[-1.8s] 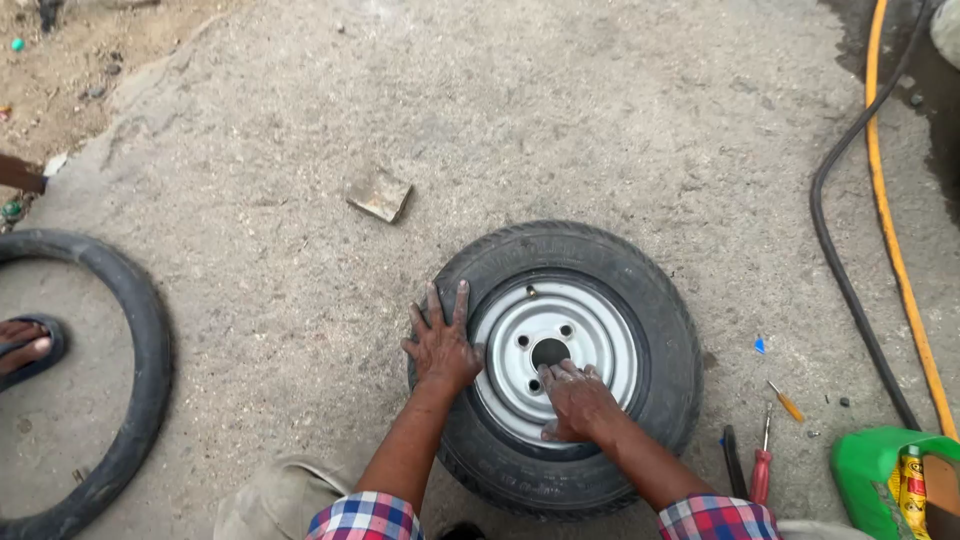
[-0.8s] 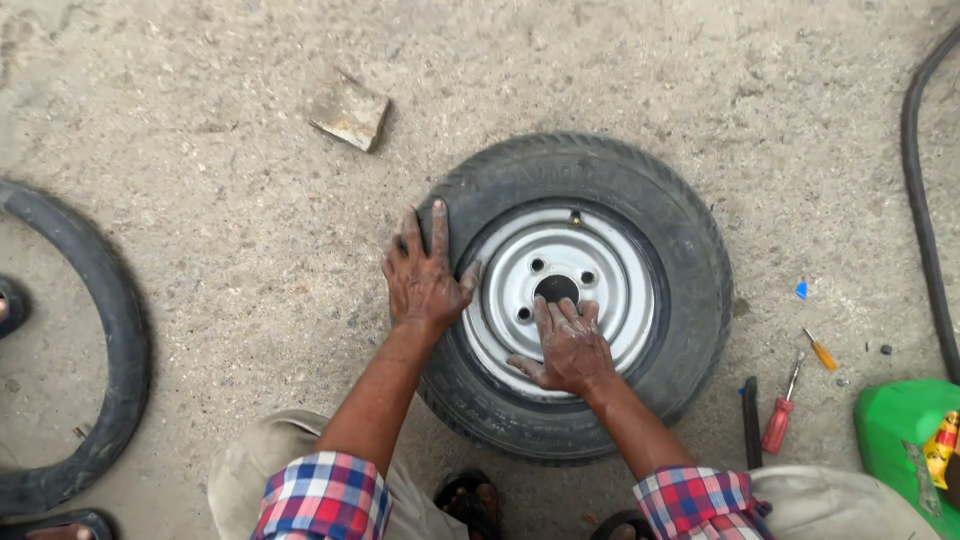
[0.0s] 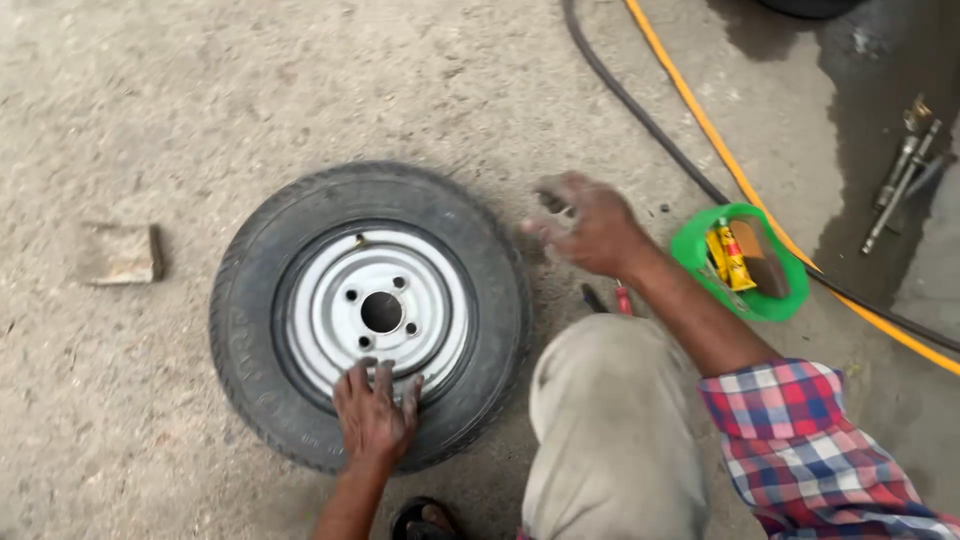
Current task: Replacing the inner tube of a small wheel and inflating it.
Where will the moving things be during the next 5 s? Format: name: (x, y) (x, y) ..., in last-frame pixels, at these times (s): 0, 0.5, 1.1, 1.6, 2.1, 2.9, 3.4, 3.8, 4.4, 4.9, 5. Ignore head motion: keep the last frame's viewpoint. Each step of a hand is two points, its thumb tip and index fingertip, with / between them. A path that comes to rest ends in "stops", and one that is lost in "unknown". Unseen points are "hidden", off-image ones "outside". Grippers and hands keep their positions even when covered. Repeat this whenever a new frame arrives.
long steel tire lever: (595, 301) (634, 351) (715, 293) (491, 206) (426, 296) (391, 538) (436, 505) (516, 463) (460, 459) (456, 469) (453, 471)
left hand: (415, 378)/(384, 356) (439, 389)/(415, 389) (440, 412)/(414, 391) (424, 467)/(395, 402) (426, 472)/(401, 421) (408, 460)/(389, 413) (433, 488)/(382, 408) (430, 478)/(387, 398) outside outside outside
right hand: (525, 237)/(536, 199) (660, 395)/(677, 382) (718, 294)/(724, 294) (564, 93)/(540, 121) (425, 204)/(415, 224) outside outside (577, 526)/(561, 483) (493, 511)/(514, 497) (477, 521)/(490, 492) (475, 518)/(484, 487)

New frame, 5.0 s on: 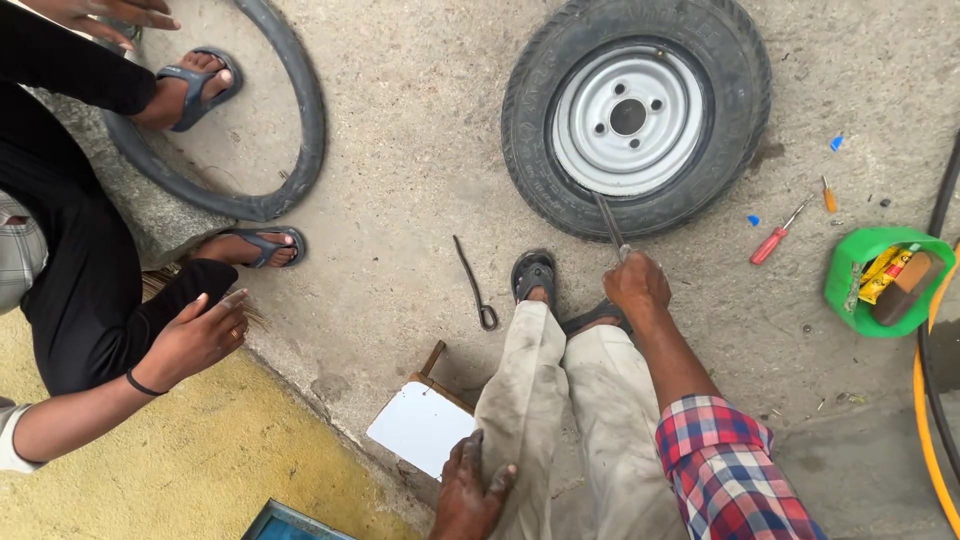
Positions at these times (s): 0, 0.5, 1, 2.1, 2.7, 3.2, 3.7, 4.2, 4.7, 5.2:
long steel tire lever: (618, 243) (612, 238) (601, 234) (736, 90) (746, 69) (731, 94) (724, 125) (641, 180) (628, 165) (584, 153)
left hand: (511, 464)/(469, 432) (498, 429)/(462, 394) (486, 412)/(459, 378) (516, 392)/(490, 362) (473, 234)/(460, 228) (512, 249)/(507, 249) (298, 278)/(321, 276) (231, 290)/(270, 284) (224, 311)/(257, 297) (236, 319)/(269, 302)
right hand: (615, 271)/(625, 262) (607, 269)/(620, 267) (593, 266)/(601, 271) (728, 121)/(751, 106) (737, 104)/(755, 106) (717, 122)/(744, 126) (747, 195)/(742, 202) (678, 192)/(691, 211) (652, 172)/(669, 191) (578, 169)/(573, 178)

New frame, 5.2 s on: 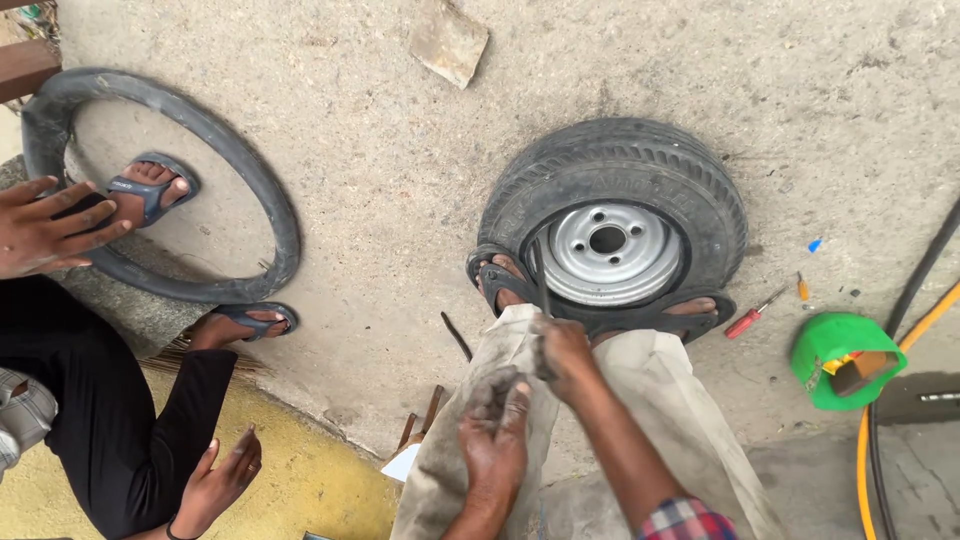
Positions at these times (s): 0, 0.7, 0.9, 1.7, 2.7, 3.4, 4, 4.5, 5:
long steel tire lever: (543, 297) (488, 255) (445, 208) (596, 258) (589, 273) (493, 201) (580, 190) (627, 165) (596, 344)
left hand: (222, 443)/(250, 423) (221, 426)/(252, 411) (217, 430)/(248, 410) (478, 343)/(481, 342) (489, 340)/(495, 343) (467, 328)/(475, 332) (473, 333)/(480, 337) (486, 324)/(493, 328) (573, 369)/(552, 353)
right hand: (538, 315)/(533, 327) (472, 242)/(465, 246) (431, 167)/(426, 171) (612, 306)/(618, 328) (610, 297)/(596, 309) (485, 182)/(493, 175) (595, 142)/(600, 153) (628, 146)/(616, 149) (573, 425)/(573, 410)

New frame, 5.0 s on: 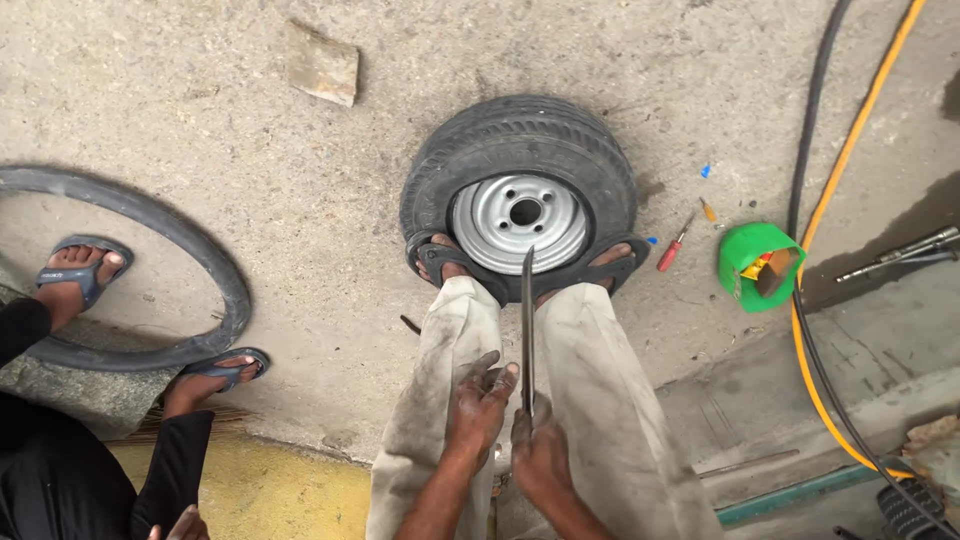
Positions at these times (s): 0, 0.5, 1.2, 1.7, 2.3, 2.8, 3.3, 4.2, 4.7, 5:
long steel tire lever: (528, 337) (530, 279) (542, 255) (579, 286) (637, 288) (645, 277) (651, 275) (683, 266) (696, 259) (673, 270)
left hand: (510, 365)/(494, 355) (513, 303)/(506, 299) (530, 272)/(524, 272) (581, 293)/(583, 307) (647, 281)/(651, 297) (662, 273)/(664, 289) (679, 281)/(665, 288) (675, 286)/(673, 290) (511, 296)/(506, 297) (534, 352)/(525, 337)
right hand: (523, 412)/(522, 399) (537, 301)/(534, 310) (559, 246)/(556, 252) (577, 325)/(560, 324) (698, 314)/(679, 325) (717, 307)/(719, 313) (722, 305)/(725, 310) (734, 248)/(756, 264) (733, 277)/(752, 287) (690, 296)/(698, 289)

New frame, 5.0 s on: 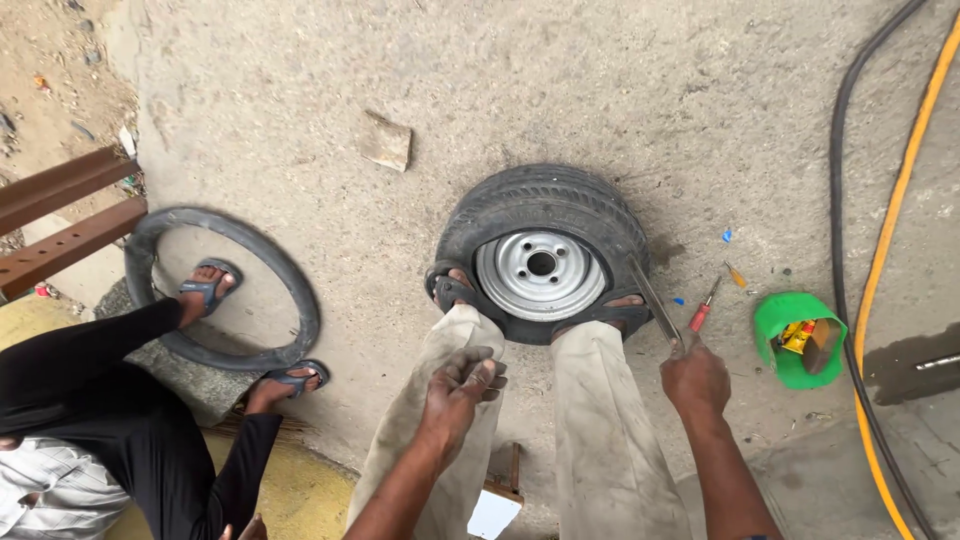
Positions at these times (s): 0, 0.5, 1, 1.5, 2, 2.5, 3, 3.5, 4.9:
long steel tire lever: (663, 318) (653, 314) (650, 291) (663, 307) (617, 329) (580, 293) (585, 289) (606, 329) (679, 296)
left hand: (490, 360)/(492, 351) (460, 370)/(463, 365) (411, 430)/(412, 415) (422, 418)/(420, 410) (544, 327)/(536, 329) (582, 292)/(578, 289) (591, 289)/(586, 285) (607, 304)/(624, 312) (636, 302)/(628, 298)
right hand: (676, 344)/(690, 340) (660, 345)/(675, 339) (657, 315)/(665, 309) (666, 324)/(687, 326) (602, 362)/(596, 362) (540, 364)/(540, 371) (528, 357)/(539, 355) (597, 338)/(590, 332) (715, 294)/(730, 306)

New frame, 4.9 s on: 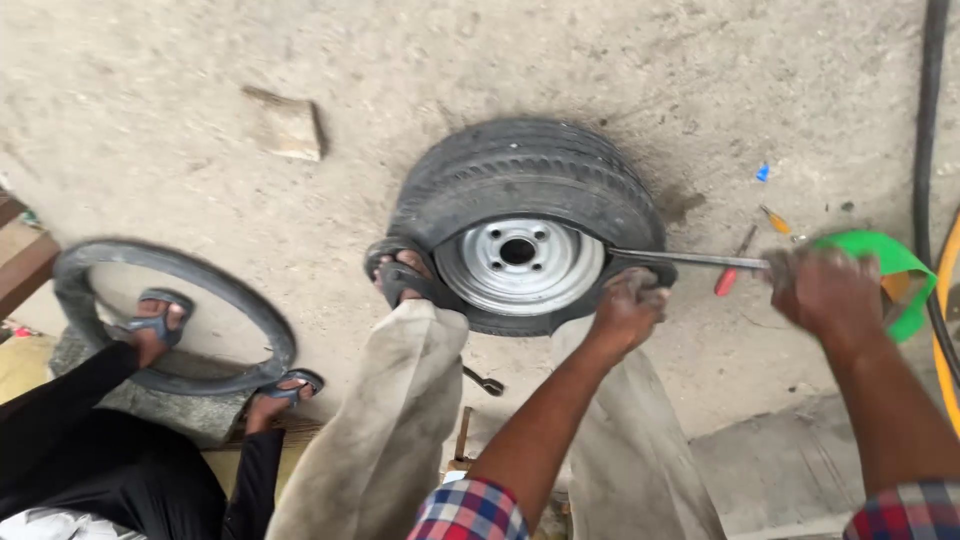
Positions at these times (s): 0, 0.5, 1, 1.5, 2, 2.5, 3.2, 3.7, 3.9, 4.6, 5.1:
long steel tire lever: (713, 261) (731, 193) (499, 324) (507, 286) (495, 319) (457, 303) (405, 266) (349, 147) (350, 182) (472, 309) (493, 278)
left hand: (656, 282)/(645, 272) (504, 281)/(496, 277) (489, 270)/(489, 277) (477, 243)/(478, 239) (470, 233)/(471, 236) (473, 315)/(440, 289) (441, 252)/(426, 267) (347, 184)/(333, 174) (318, 190)/(319, 194) (477, 265)/(466, 272) (474, 231)/(476, 229)
right hand: (763, 259)/(783, 267) (803, 212)/(803, 206) (529, 379)/(520, 389) (536, 325)/(537, 332) (519, 351)/(507, 360) (470, 335)/(458, 346) (425, 246)/(396, 234) (382, 126)/(343, 112) (400, 162)/(383, 156) (483, 357)/(472, 390) (514, 309)/(512, 332)

